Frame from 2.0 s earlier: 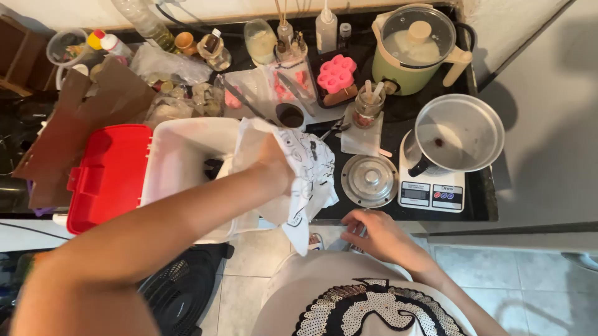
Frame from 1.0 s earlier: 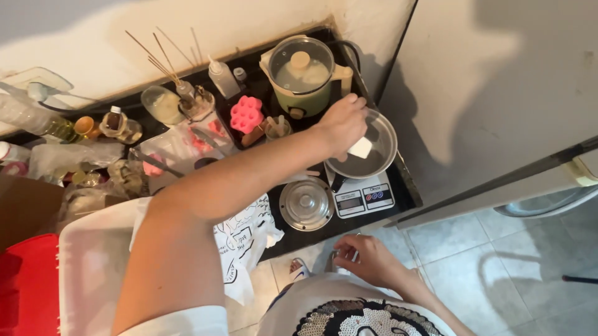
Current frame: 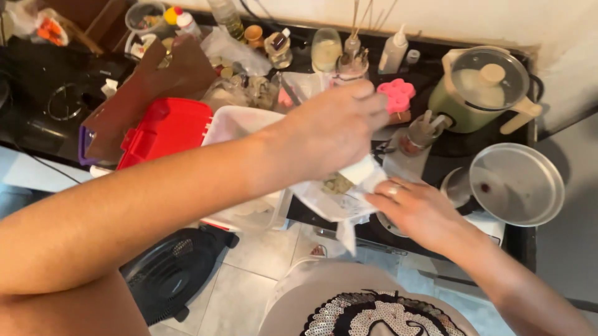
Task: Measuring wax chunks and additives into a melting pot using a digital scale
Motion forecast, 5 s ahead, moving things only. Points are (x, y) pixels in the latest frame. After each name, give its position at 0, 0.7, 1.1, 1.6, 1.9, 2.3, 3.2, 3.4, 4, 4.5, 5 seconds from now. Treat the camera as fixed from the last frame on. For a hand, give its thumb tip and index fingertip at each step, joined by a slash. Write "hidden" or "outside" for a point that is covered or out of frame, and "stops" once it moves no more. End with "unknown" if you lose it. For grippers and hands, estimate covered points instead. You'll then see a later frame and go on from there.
white printed plastic bag: (336, 196) (338, 201) (340, 196) (381, 193) (382, 186) (349, 207) (337, 165) stops
cream wax block: (361, 171) (384, 176) (531, 194) (512, 200) (495, 192) stops
left hand: (349, 144)/(351, 141) (396, 139)/(389, 145) (506, 177)/(536, 166) (496, 195)/(506, 189) (509, 196)/(522, 181) (435, 181)/(421, 166) (365, 199)/(362, 202) (348, 206)/(343, 216) (360, 203)/(346, 205) (483, 205)/(502, 187) (490, 188)/(498, 183)
right hand: (392, 203)/(365, 193) (382, 203)/(383, 206) (374, 211)/(374, 210) (380, 205)/(383, 211) (380, 204)/(386, 214) (391, 213)/(392, 215) (470, 181)/(481, 160) (522, 230)/(530, 223) (499, 252)/(501, 249) (539, 248)/(542, 249) (505, 267)/(507, 264)

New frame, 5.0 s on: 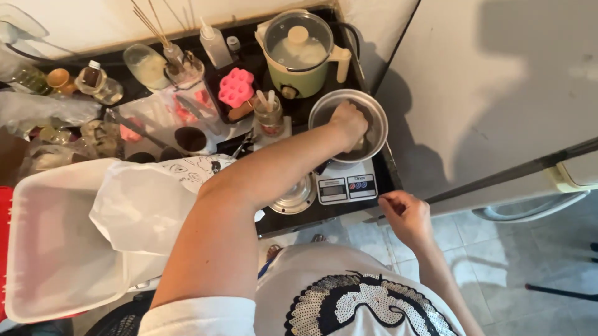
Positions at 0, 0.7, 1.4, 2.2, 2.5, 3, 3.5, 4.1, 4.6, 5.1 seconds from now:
white printed plastic bag: (154, 201) (154, 201) (154, 201) (154, 201) (154, 201) (154, 201) (165, 214) (173, 193) (310, 154) (432, 118)
cream wax block: (359, 142) (365, 136) (367, 134) (363, 141) (360, 140) (342, 137) stops
left hand: (351, 138)/(355, 131) (366, 118)/(361, 124) (369, 113)/(364, 127) (362, 127)/(359, 131) (358, 127)/(355, 132) (193, 181)/(185, 156) (179, 235)/(182, 245) (220, 130)/(187, 111) unknown
right hand: (381, 201)/(382, 199) (376, 204)/(369, 188) (369, 196)/(368, 189) (376, 208)/(377, 202) (377, 207)/(379, 202) (289, 244)/(284, 218) (230, 244)/(236, 229) (363, 230)/(354, 155) (441, 235)/(420, 141) (500, 201)/(508, 133)

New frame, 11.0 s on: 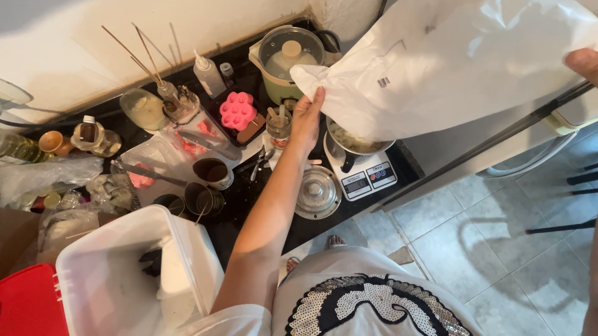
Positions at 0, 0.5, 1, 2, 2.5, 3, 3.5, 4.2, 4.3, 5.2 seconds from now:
white printed plastic bag: (448, 70) (439, 60) (427, 71) (463, 97) (452, 167) (347, 164) (226, 111) (62, 265) (89, 265) (146, 272)
left hand: (320, 89)/(329, 91) (311, 80)/(321, 79) (310, 84)/(319, 82) (372, 68)/(371, 53) (462, 120)/(474, 91) (355, 132)/(377, 112) (220, 225)/(180, 248) outside outside/(16, 335) (170, 323)/(152, 289)

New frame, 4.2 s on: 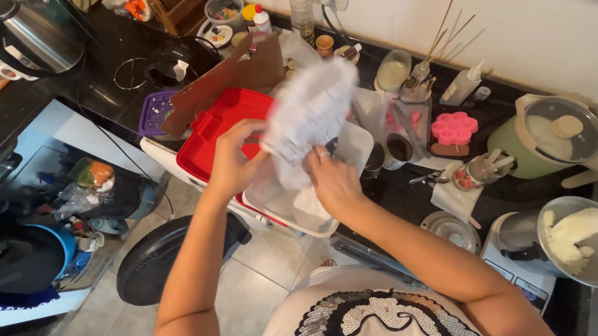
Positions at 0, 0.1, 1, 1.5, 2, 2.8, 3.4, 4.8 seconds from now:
white printed plastic bag: (310, 117) (315, 131) (322, 167) (322, 167) (322, 167) (322, 167) (322, 167) (286, 149)
round metal lid: (450, 235) (450, 235) (450, 235) (450, 235) (450, 235) (450, 235) (429, 231) (428, 229)
left hand: (275, 146)/(272, 125) (282, 146)/(279, 129) (289, 209)/(299, 179) (278, 209)/(299, 158) (279, 208)/(297, 164) (282, 206)/(302, 176) (310, 194)/(335, 127) (285, 143)/(274, 151)
right hand: (316, 173)/(313, 158) (317, 173)/(314, 165) (397, 238)/(385, 231) (511, 313)/(526, 306) (513, 308)/(527, 302) (475, 284)/(479, 296) (429, 238)/(441, 228) (323, 174)/(327, 167)

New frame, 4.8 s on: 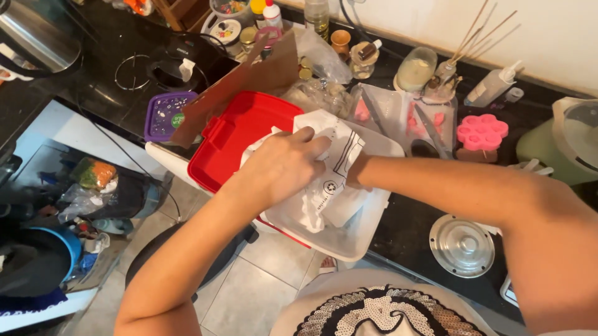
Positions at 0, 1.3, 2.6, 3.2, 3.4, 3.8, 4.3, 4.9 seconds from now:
white printed plastic bag: (320, 168) (353, 195) (351, 184) stops
round metal lid: (462, 245) (462, 245) (401, 207) (408, 212) stops
small knotted bag of white powder: hidden (571, 241) (476, 235) (499, 240) (498, 241) (494, 244) (480, 236) (486, 236)
left hand: (320, 163)/(308, 173) (352, 209)/(385, 170) (437, 226)/(440, 212) (509, 234)/(507, 227) (504, 233)/(505, 227) (505, 234)/(507, 231) (491, 229)/(492, 224) (490, 226)/(490, 221)
right hand: (344, 183)/(348, 174) outside (502, 228)/(501, 238) (519, 236)/(533, 227) (513, 235)/(526, 227) (507, 238)/(515, 237) (511, 228)/(508, 229) (503, 238)/(506, 239)

